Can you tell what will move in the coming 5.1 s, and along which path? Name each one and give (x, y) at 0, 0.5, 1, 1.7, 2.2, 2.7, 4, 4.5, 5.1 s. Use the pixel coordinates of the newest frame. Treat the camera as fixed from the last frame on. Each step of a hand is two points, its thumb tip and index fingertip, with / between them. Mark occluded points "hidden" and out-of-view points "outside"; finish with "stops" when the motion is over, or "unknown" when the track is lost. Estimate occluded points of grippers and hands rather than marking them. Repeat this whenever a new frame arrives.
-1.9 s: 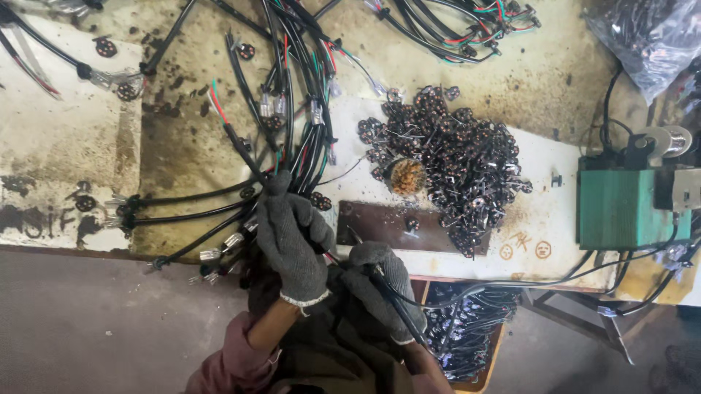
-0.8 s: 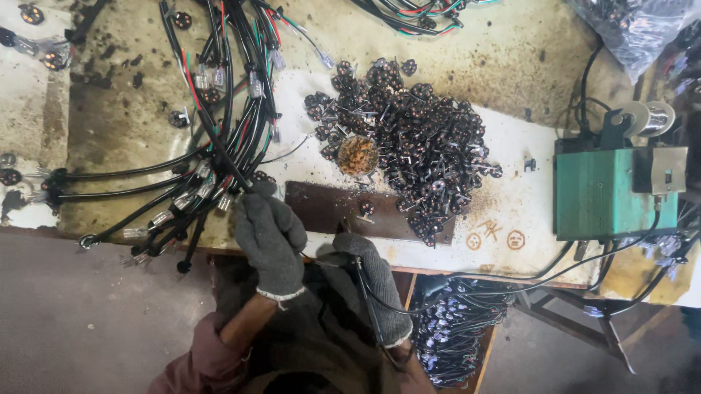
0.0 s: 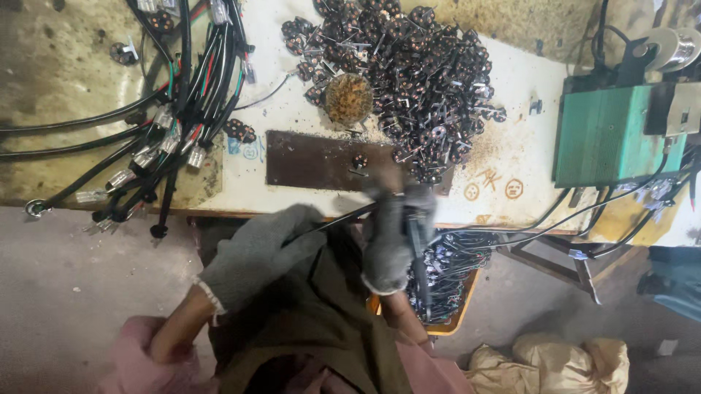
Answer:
soldering iron: (415, 243) (381, 234) (375, 239) (380, 241) (393, 239) (397, 233) (390, 247) (380, 245) (383, 256)
black cable with red and green wires: (329, 223) (292, 218) (297, 215) (315, 239) (332, 231) (312, 196) (277, 210) (260, 214) (255, 218)
left hand: (318, 237)/(316, 220) (305, 214)/(305, 206) (307, 208)/(313, 205) (321, 231)/(319, 223) (331, 231)/(333, 224) (333, 187)/(324, 183) (330, 187)/(328, 182) (335, 190)/(329, 187) (336, 195)/(334, 183)
right hand: (365, 203)/(370, 198) (352, 203)/(350, 195) (332, 228)/(358, 200) (341, 229)/(365, 201) (347, 226)/(360, 208) (365, 194)/(385, 187) (367, 228)/(373, 211) (357, 226)/(361, 214) (367, 232)/(366, 222)

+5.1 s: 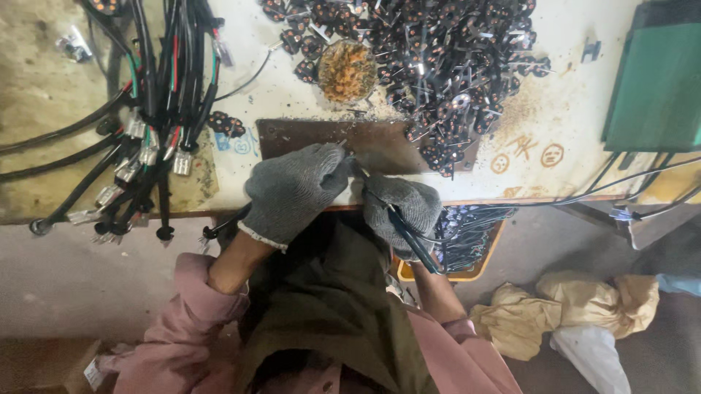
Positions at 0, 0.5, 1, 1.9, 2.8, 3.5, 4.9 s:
soldering iron: (399, 222) (401, 226) (398, 221) (412, 209) (389, 213) (390, 191) (385, 204)
black cable with red and green wires: (257, 204) (258, 206) (259, 202) (261, 204) (307, 190) (303, 164) (308, 178)
small round black connector with metal tab: (347, 153) (347, 153) (347, 153) (363, 165) (336, 177) (321, 145) (327, 160)
left hand: (342, 170)/(338, 157) (337, 178)/(335, 162) (339, 182)/(336, 159) (342, 176)/(334, 176) (324, 187)/(327, 167) (315, 169)/(314, 162) (324, 193)/(320, 184)
right hand: (381, 199)/(380, 187) (376, 201)/(377, 183) (384, 201)/(382, 184) (377, 202)/(400, 180) (342, 188)/(373, 166) (361, 160)/(346, 152) (350, 173)/(369, 154)

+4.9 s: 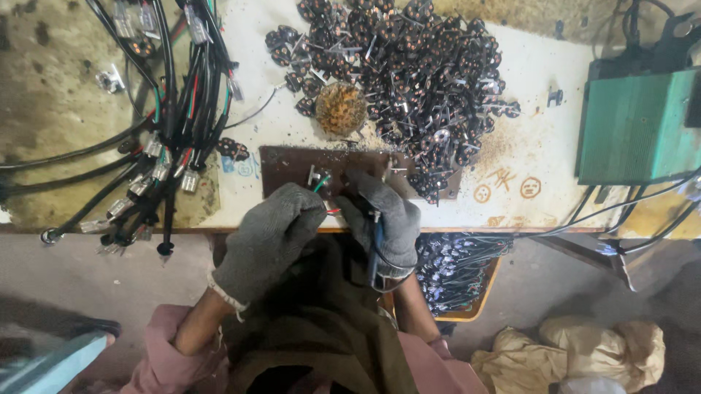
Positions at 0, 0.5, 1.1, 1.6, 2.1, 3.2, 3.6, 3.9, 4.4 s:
soldering iron: (377, 230) (371, 222) (369, 222) (371, 221) (370, 220) (370, 221) (403, 238) (390, 246) (389, 254)
small round black connector with metal tab: (320, 177) (337, 184) (338, 186) (337, 184) (336, 184) (337, 184) (335, 185) stops
left hand: (320, 216)/(317, 209) (324, 195)/(321, 185) (328, 194)/(327, 187) (328, 195)/(326, 186) (326, 192)/(322, 183) (329, 191)/(324, 184) (328, 194)/(324, 188) (327, 198)/(325, 188) (331, 206)/(328, 192)
right hand: (345, 200)/(363, 183) (363, 188)/(357, 172) (345, 202)/(350, 182) (345, 202)/(353, 177) (336, 198)/(350, 175) (340, 203)/(352, 175) (382, 221)/(377, 204) (371, 240)/(378, 218) (364, 241)/(366, 230)

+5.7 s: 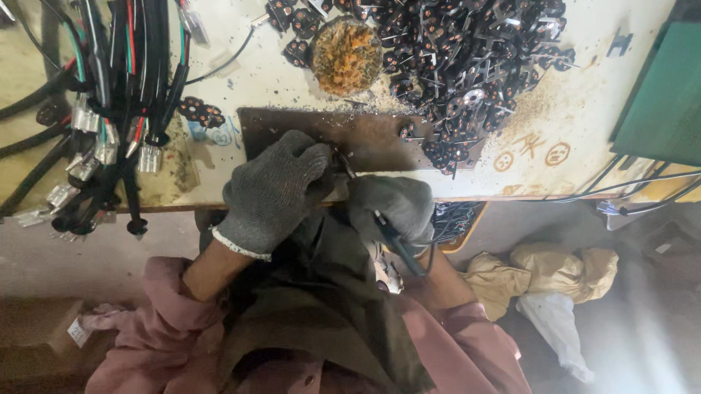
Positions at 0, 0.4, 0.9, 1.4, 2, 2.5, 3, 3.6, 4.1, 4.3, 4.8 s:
soldering iron: (386, 227) (385, 209) (424, 176) (414, 239) (422, 213) (390, 201) (428, 213) (365, 180) (423, 177) (419, 178) (409, 181)
black cable with red and green wires: (312, 173) (317, 162) (320, 154) (284, 143) (290, 155) (290, 156) (294, 159) (309, 164) outside hidden hidden
small round black connector with metal tab: (336, 153) (343, 151) (325, 146) (307, 140) (308, 145) (308, 144) (312, 150) (364, 115) hidden hidden hidden
small round black connector with metal tab: (407, 132) (407, 132) (407, 132) (407, 132) (377, 141) stops
left hand: (324, 180)/(325, 159) (335, 168)/(326, 153) (322, 152)/(319, 144) (298, 158)/(296, 154) (298, 154)/(301, 151) (296, 150)/(295, 156) (305, 164)/(304, 160) (326, 181)/(322, 157) unknown
right hand: (350, 206)/(359, 203) (359, 187)/(362, 175) (386, 181)/(385, 165) (384, 221)/(384, 201) (389, 148)/(415, 139) (376, 165)/(374, 136) (406, 170)/(414, 150) (366, 149)/(362, 124) (406, 136)/(418, 126) (394, 144)/(399, 133) (405, 135)/(421, 112)

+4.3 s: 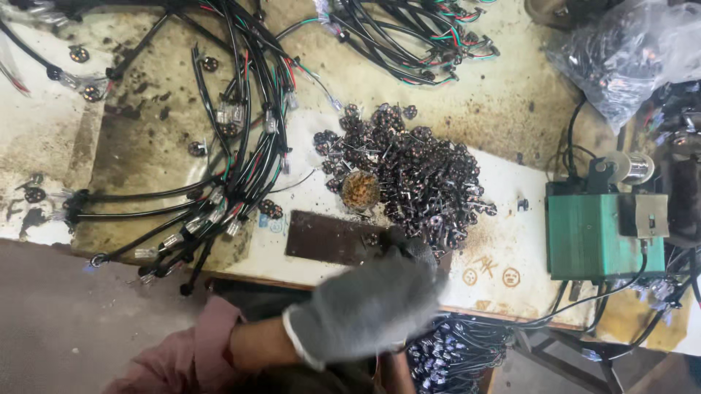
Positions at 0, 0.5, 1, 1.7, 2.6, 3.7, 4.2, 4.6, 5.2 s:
soldering iron: (405, 292) (397, 290) (420, 303) (388, 311) (387, 317) (401, 312) (400, 303) (388, 294) (385, 296)
black cable with red and green wires: hidden (234, 104) (323, 321) (310, 287) (321, 287) (324, 290) (303, 235) (308, 229) (310, 218)
left hand: (436, 293)/(460, 254) (242, 119)/(228, 97) (301, 342)/(328, 312) (324, 283)/(328, 274) (332, 290)/(335, 277) (341, 290)/(340, 288) (333, 226)/(326, 219) (334, 217)/(328, 212) (335, 213)/(329, 207)
right hand: (386, 264)/(390, 258) (393, 254)/(404, 240) (377, 265)/(382, 254) (356, 277)/(355, 267) (350, 283)/(361, 269) (357, 291)/(369, 280) (380, 262)/(392, 256) (365, 262)/(380, 252) (366, 260)/(380, 250)

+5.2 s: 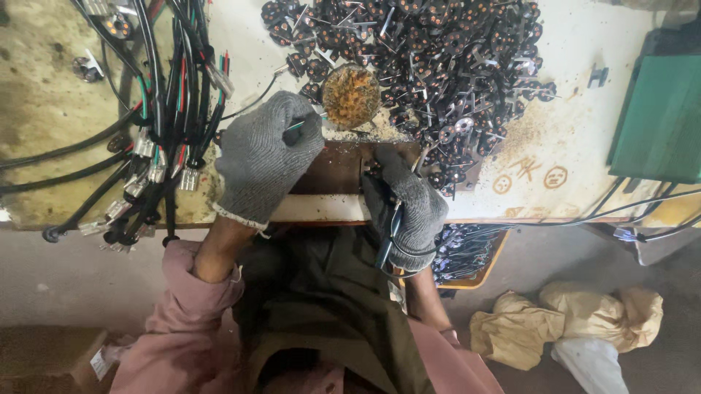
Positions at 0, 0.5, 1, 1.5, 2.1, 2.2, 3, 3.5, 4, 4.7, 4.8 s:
soldering iron: (395, 219) (416, 243) (402, 239) (395, 245) (396, 238) (397, 238) (406, 238) (404, 242) (423, 242) (390, 213) (378, 214)
black cable with red and green wires: (285, 137) (267, 214) (268, 214) (270, 212) (269, 209) (270, 208) (270, 211) (270, 209) (248, 218) (265, 210) (265, 208)
small round black connector with metal tab: (370, 166) (354, 168) (354, 168) (354, 168) (354, 168) (354, 168) (354, 168) (354, 168) (335, 180) hidden hidden
left hand: (318, 123)/(308, 115) (340, 184)/(339, 174) (346, 184)/(342, 170) (355, 188)/(346, 179) (350, 184)/(343, 177) (350, 185)/(344, 177) (352, 193)/(351, 172) (352, 197)/(348, 173) (327, 189)/(320, 194) (353, 198)/(339, 189) (357, 200)/(342, 186)
right hand: (370, 175)/(385, 165) (371, 205)/(380, 187) (371, 219)/(376, 206) (367, 222)/(374, 209) (370, 218)/(374, 202) (370, 221)/(375, 204) (395, 234)/(399, 208) (392, 222)/(395, 202) (392, 217)/(398, 197) (376, 189)/(377, 174) (372, 185)/(375, 169)

